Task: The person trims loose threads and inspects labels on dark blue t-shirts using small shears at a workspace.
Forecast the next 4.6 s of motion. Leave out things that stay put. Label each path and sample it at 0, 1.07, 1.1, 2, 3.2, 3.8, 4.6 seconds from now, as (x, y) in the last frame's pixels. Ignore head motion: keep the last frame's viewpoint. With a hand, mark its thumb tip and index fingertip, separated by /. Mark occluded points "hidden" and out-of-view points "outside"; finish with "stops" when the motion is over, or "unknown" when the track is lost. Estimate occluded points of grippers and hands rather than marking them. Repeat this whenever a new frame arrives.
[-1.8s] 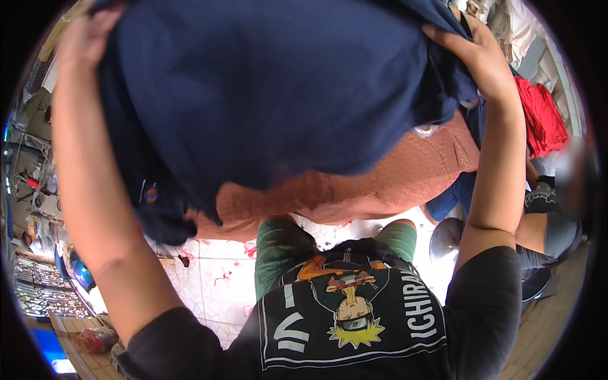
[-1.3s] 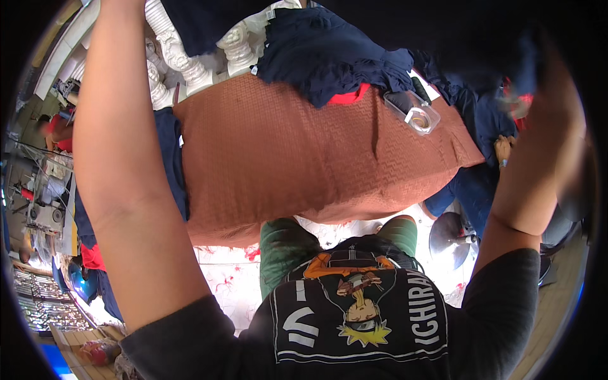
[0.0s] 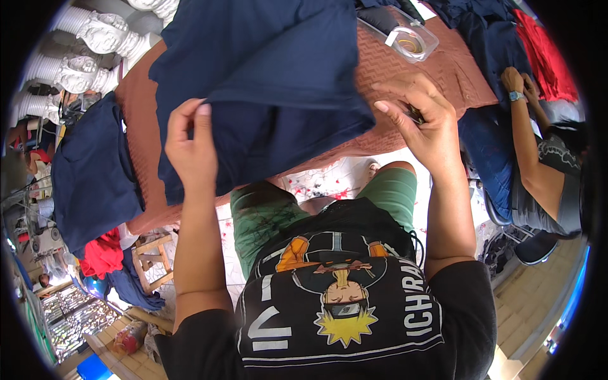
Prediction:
dark blue t-shirt: (261, 85) (247, 94) (246, 94) (245, 90) (270, 38) (235, 97) (236, 100)
small green-handled thread snips: (414, 114) (332, 112) (332, 111) (334, 114) (305, 110) (315, 112) (319, 107)
left hand: (211, 110)/(209, 105) (312, 119)/(310, 115) (312, 118)/(310, 115) (312, 107)/(313, 107) (295, 116)/(293, 111) (292, 107)/(287, 107) (288, 132)/(276, 121)
right hand: (384, 105)/(386, 87) (333, 115)/(334, 101) (333, 116)/(333, 102) (338, 120)/(335, 112) (305, 119)/(310, 108) (316, 114)/(313, 108) (310, 116)/(310, 97)

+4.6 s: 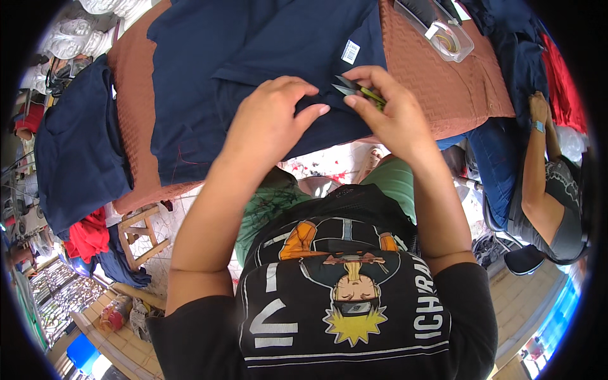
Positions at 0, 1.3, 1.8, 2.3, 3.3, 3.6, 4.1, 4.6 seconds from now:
dark blue t-shirt: (261, 62) (261, 62) (261, 62) (261, 79) (282, 55) (282, 53) (278, 53) (269, 59)
small green-handled thread snips: (361, 92) (365, 95) (372, 109) (373, 109) (397, 94) (399, 96) (378, 98) (372, 101)
left hand: (322, 115)/(308, 99) (312, 135)/(293, 128) (277, 168)/(266, 151) (291, 186)/(279, 170) (369, 107)/(368, 98) (342, 126)/(338, 119) (356, 88)/(350, 83) (343, 73)/(342, 74)
right hand: (350, 101)/(352, 78) (354, 104)/(356, 87) (361, 114)/(361, 99) (361, 112)/(361, 98) (381, 90)/(377, 86) (383, 92)/(383, 83) (370, 98)/(370, 89) (368, 104)/(366, 93)

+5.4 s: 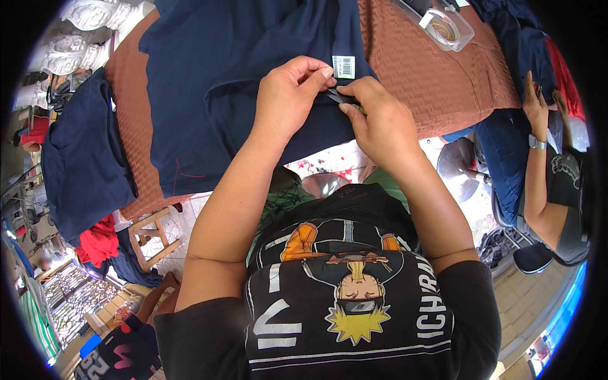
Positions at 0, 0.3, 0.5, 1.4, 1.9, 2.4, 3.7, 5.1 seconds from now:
dark blue t-shirt: (249, 65) (248, 66) (246, 65) (219, 89) (225, 89) (219, 90) (198, 94) (220, 73)
small green-handled thread snips: (350, 101) (361, 99) (355, 95) (353, 72) (351, 59) (327, 59) (198, 157) (327, 55)
left hand: (327, 69)/(328, 72) (320, 63)/(323, 67) (321, 64)/(325, 67) (211, 166)/(208, 154) (193, 164)/(181, 155) (181, 176)/(170, 167) (187, 170)/(190, 165) (190, 169)/(170, 152)
right hand: (347, 105)/(346, 93) (355, 103)/(355, 91) (352, 98)/(352, 87) (443, 7)/outside (339, 69)/(342, 56) (337, 73)/(325, 46) (207, 159)/(199, 153) (329, 59)/(306, 43)

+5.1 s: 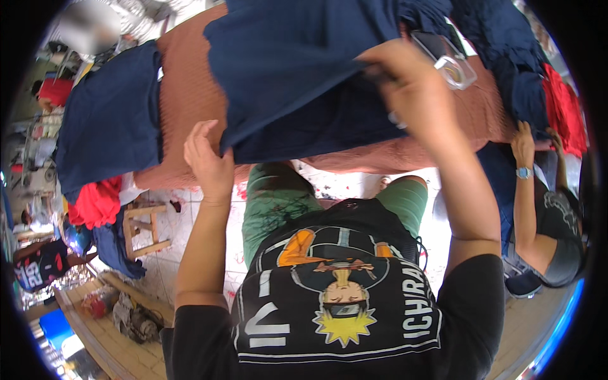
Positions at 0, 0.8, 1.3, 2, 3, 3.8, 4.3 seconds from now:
dark blue t-shirt: (304, 62) (314, 77) (318, 78) (316, 67) stops
small green-handled thread snips: (378, 72) (339, 111) (316, 130) (349, 112) (315, 109) (315, 122) (315, 118)
left hand: (227, 148)/(218, 123) (302, 145)/(297, 128) (294, 127)/(292, 127) (290, 138)/(284, 126) (305, 134)/(294, 125) (289, 117)/(293, 120) (286, 115)/(291, 118)
right hand: (378, 76)/(367, 61) (332, 117)/(331, 101) (318, 133)/(315, 126) (334, 118)/(331, 97) (309, 117)/(309, 102) (314, 128)/(309, 119) (314, 123)/(312, 115)

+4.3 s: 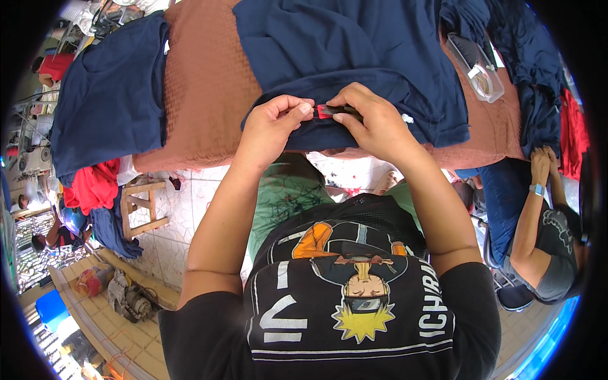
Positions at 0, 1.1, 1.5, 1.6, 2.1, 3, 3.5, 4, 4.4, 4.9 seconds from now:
dark blue t-shirt: (342, 52) (292, 19) outside outside outside (300, 75) (305, 70) (319, 62) (311, 69) (312, 72)
small green-handled thread snips: (340, 111) (527, 160) (451, 36) (432, 1) (459, 12) (426, 114) (388, 147) (437, 140) (427, 130) (434, 122)
left hand: (308, 104)/(312, 107) (85, 107)/(84, 106) (297, 108)/(277, 75) (312, 127)/(296, 91) (146, 109)/(149, 105) (362, 110)/(364, 120) (364, 106)/(366, 118) (370, 149)/(390, 134) (390, 130)/(408, 112) (399, 116)/(394, 114)
right hand: (338, 116)/(336, 107) (514, 137)/(516, 132) (440, 31)/(438, 23) outside (430, 6)/(448, 29) (412, 109)/(421, 99) (378, 148)/(385, 142) (423, 137)/(427, 119) (412, 130)/(408, 128) (422, 121)/(423, 114)

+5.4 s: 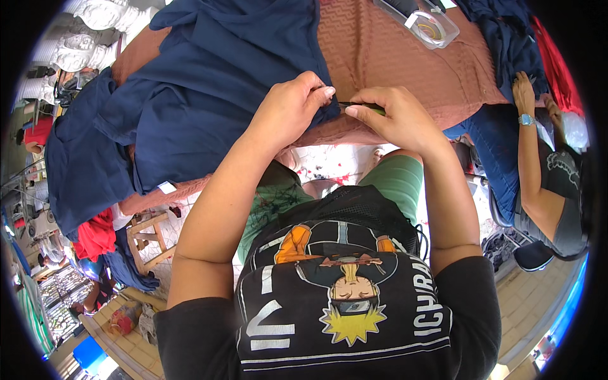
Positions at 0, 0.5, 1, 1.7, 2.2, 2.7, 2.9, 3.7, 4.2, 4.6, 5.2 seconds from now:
dark blue t-shirt: (228, 90) (227, 88) (230, 87) (227, 59) (225, 78) (223, 90) (222, 91) (227, 82) (224, 99) (220, 93) (210, 93)
small green-handled thread snips: (363, 106) (358, 102) (344, 104) (327, 93) (362, 97) (348, 120) (345, 118) (380, 118) (382, 101) (366, 110) (363, 98)
left hand: (331, 91)/(321, 93) (336, 91)/(320, 94) (321, 78)/(314, 84) (314, 103)/(316, 93) (320, 102)/(318, 102) (323, 100)/(320, 104) (324, 101)/(319, 104) (280, 128)/(283, 115) (322, 147)/(321, 123) (309, 107)/(308, 95) (278, 102)/(286, 100)
right hand: (349, 112)/(355, 107) (349, 108)/(355, 101) (330, 110)/(333, 90) (324, 100)/(331, 96) (343, 103)/(353, 90) (340, 123)/(350, 121) (336, 122)/(348, 120) (370, 128)/(377, 107) (369, 109)/(376, 89) (354, 121)/(362, 103) (351, 108)/(358, 94)

